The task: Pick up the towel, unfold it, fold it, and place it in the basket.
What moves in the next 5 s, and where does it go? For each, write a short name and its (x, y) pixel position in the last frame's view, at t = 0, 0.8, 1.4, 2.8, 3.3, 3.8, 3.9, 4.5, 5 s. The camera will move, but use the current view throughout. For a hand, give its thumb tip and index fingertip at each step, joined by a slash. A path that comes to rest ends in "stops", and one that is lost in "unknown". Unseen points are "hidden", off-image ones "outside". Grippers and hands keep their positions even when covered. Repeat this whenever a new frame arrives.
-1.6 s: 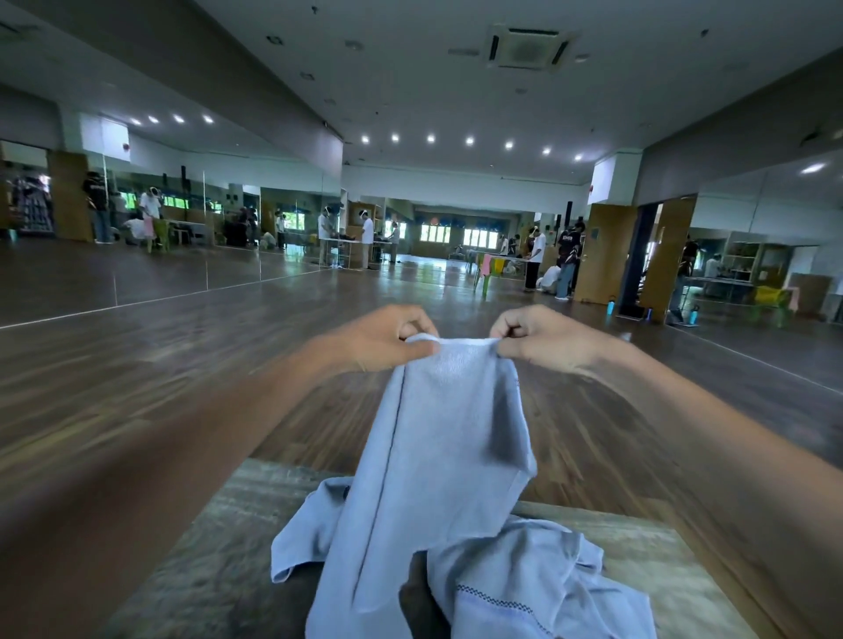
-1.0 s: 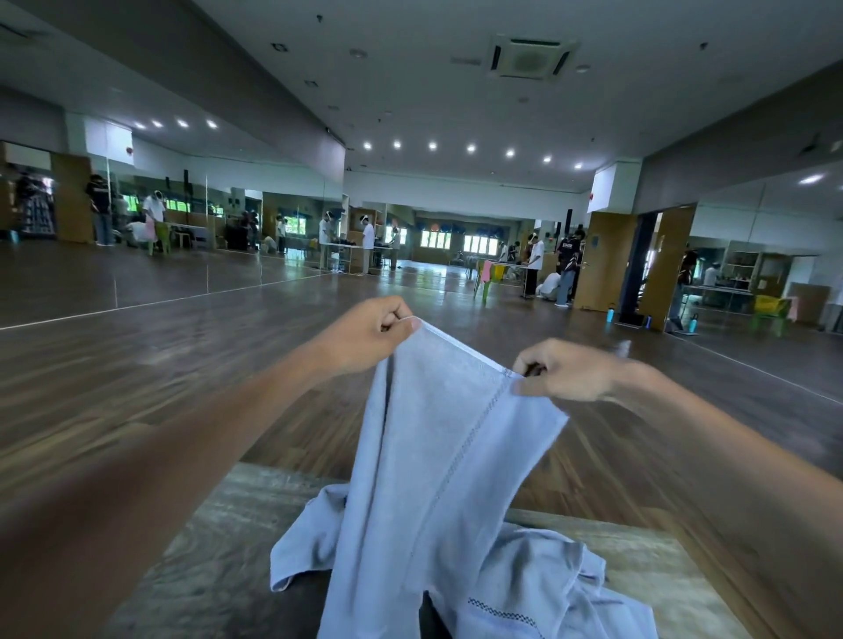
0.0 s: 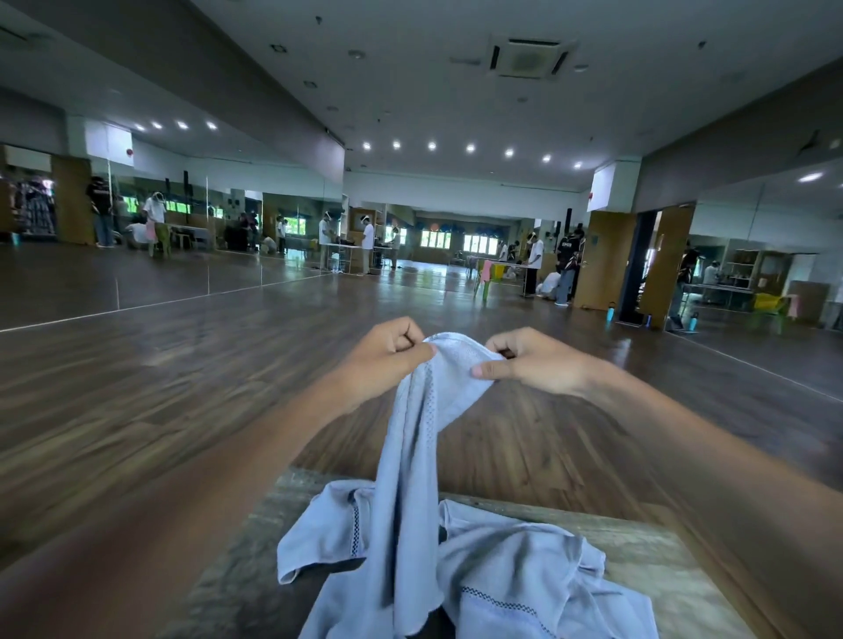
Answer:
white towel with checkered stripe: (408, 507) (406, 472) (424, 439) (475, 379) (479, 391) (463, 423) (457, 429) (442, 524) (428, 593)
left hand: (433, 349)/(424, 354) (429, 306)/(422, 313) (392, 231)/(391, 249) unknown
right hand: (470, 371)/(478, 377) (467, 338)/(475, 343) (563, 356)/(559, 363) (676, 122)/(659, 130) (668, 152)/(654, 158) (625, 231)/(612, 239) (607, 238)/(600, 239) (550, 424)/(550, 426) outside

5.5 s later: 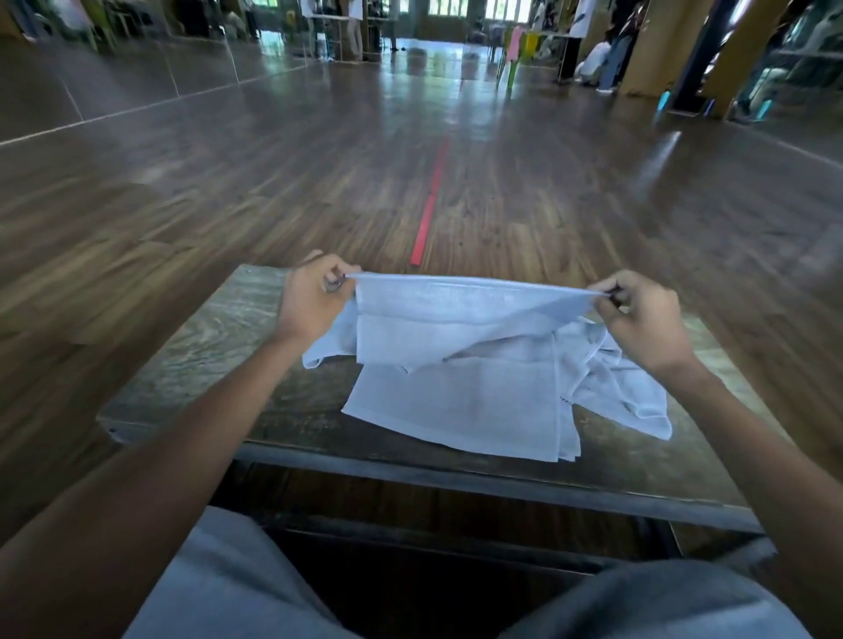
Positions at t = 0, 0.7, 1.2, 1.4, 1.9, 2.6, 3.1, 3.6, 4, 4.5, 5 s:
white towel with checkered stripe: (458, 362) (456, 385) (454, 392) (453, 395) (453, 395) (456, 317) (494, 164) (521, 197) (516, 214) (486, 312) (475, 372)
left hand: (346, 284)/(353, 282) (346, 417)/(353, 408) (357, 471)/(340, 440) (346, 458)/(339, 450) (333, 429)/(333, 432) (321, 260)/(333, 257) outside outside/(350, 16) (350, 42)/(356, 68) (364, 162)/(369, 167) (366, 345)/(371, 344)
right hand: (601, 300)/(592, 300) (557, 462)/(552, 450) (553, 451)/(562, 449) (560, 451)/(565, 453) (531, 491)/(537, 455) (614, 283)/(617, 284) (716, 9)/(713, 9) (793, 11)/(758, 23) (792, 77)/(738, 97) (640, 196)/(639, 198) (583, 374)/(577, 371)

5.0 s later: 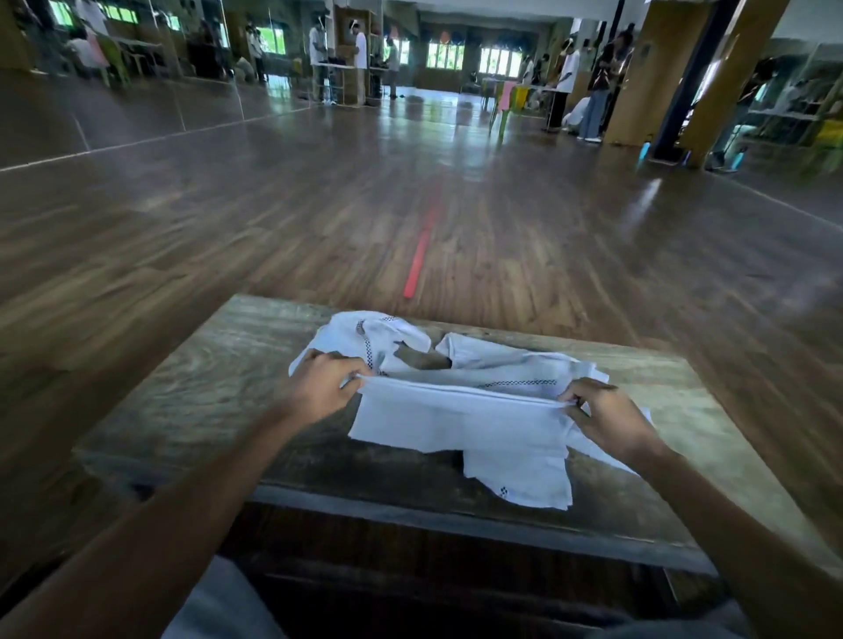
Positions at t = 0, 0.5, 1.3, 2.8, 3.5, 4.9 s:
white towel with checkered stripe: (464, 408) (461, 412) (459, 415) (463, 420) (450, 454) (446, 460)
left hand: (356, 380)/(361, 379) (357, 391)/(363, 385) (365, 465)/(357, 445) (348, 356)/(342, 362) (352, 385)/(349, 390) (557, 563)/(548, 518)
right hand: (571, 413)/(565, 410) (562, 414)/(557, 412) (556, 453)/(550, 442) (612, 387)/(600, 393) (554, 405)/(546, 398) (542, 427)/(527, 415)

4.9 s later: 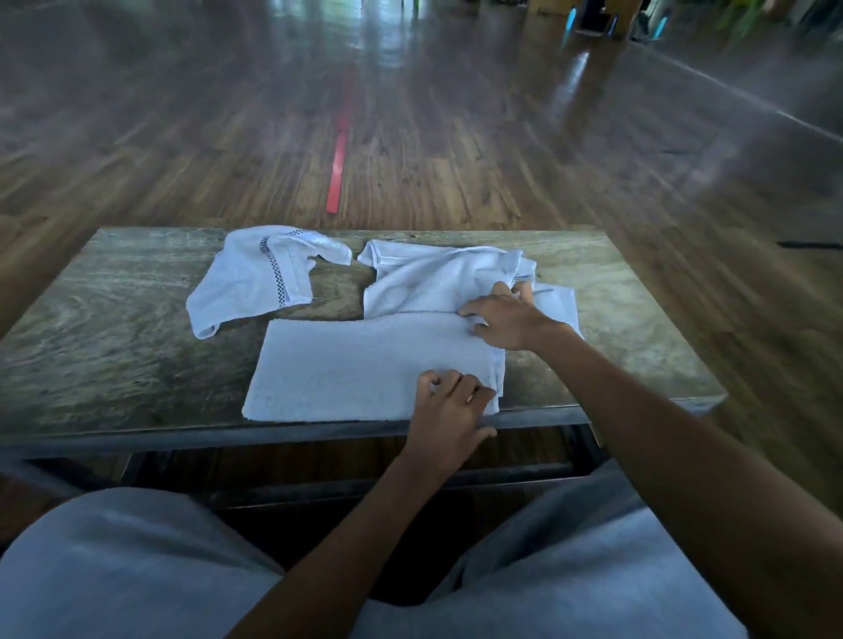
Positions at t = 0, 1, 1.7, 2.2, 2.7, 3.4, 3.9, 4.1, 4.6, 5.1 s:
white towel with checkered stripe: (379, 369) (318, 365) (312, 373) (331, 374) (347, 361) (332, 365) (333, 368) (334, 368) (335, 369) (343, 367)
left hand: (493, 440)/(483, 403) (264, 383)/(265, 387) (248, 387)/(234, 388) (269, 356)/(261, 364) (322, 348)/(314, 322) (273, 414)/(282, 405) (314, 419)/(314, 407) (313, 419)/(312, 407) (261, 400)/(243, 424) (353, 367)/(357, 340)
right hand: (472, 320)/(458, 311) (321, 301)/(301, 286) (277, 326)/(269, 313) (332, 317)/(355, 317) (360, 338)/(366, 320) (311, 362)/(330, 328) (317, 367)/(329, 333) (319, 365)/(329, 335) (375, 335)/(372, 323) (404, 394)/(397, 391)

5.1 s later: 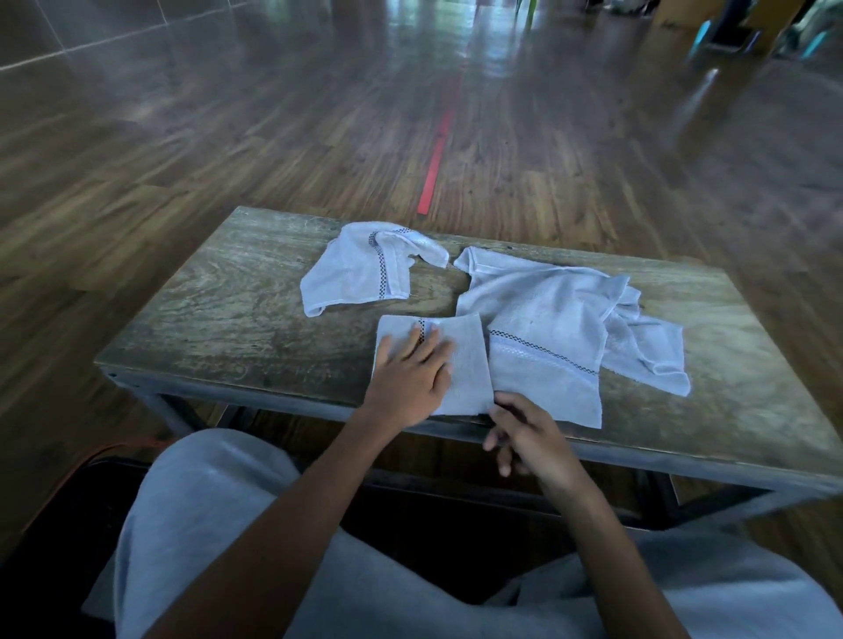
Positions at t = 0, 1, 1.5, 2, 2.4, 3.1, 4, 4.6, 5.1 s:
white towel with checkered stripe: (435, 365) (421, 371) (425, 371) (423, 373) (422, 372) (413, 388) (72, 491) (124, 579) (148, 567)
left hand: (445, 367)/(448, 341) (432, 368)/(437, 338) (425, 363)/(421, 331) (394, 367)/(383, 330) (383, 360)/(363, 314) (363, 377)/(346, 348) outside outside/(4, 638) (101, 610)/(68, 621)
right hand: (491, 403)/(484, 399) (458, 418)/(453, 413) (476, 399)/(487, 397) (428, 366)/(451, 325) (454, 355)/(479, 351) (445, 368)/(459, 355) (121, 427)/(84, 404) (121, 527)/(100, 519) (153, 524)/(128, 524)

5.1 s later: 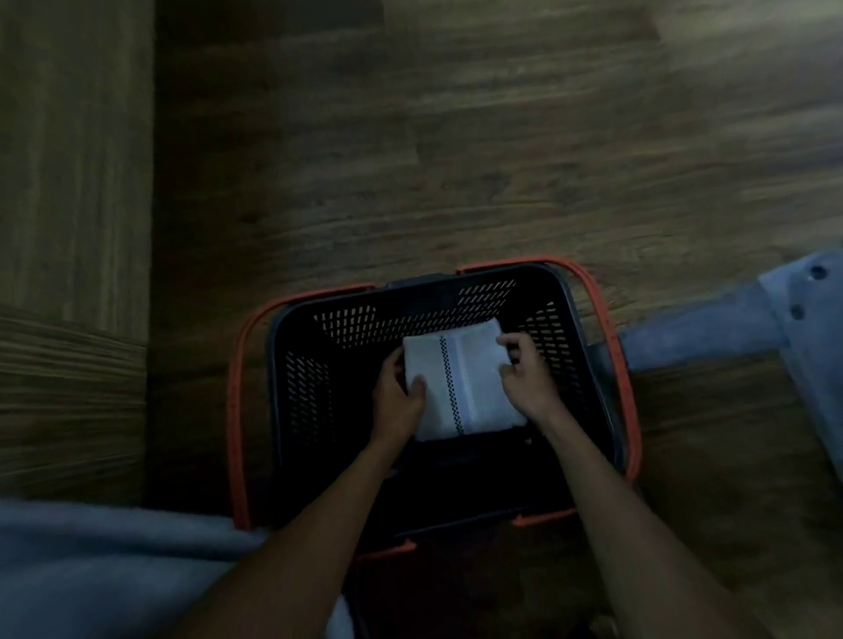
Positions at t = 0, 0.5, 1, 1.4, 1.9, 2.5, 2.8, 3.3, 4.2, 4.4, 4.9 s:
left hand: (420, 376)/(400, 348) (437, 373)/(415, 337) (431, 429)/(411, 408) (833, 451)/(760, 383) unknown
right hand: (505, 367)/(495, 342) (480, 370)/(484, 325) (505, 418)/(515, 397) outside unknown

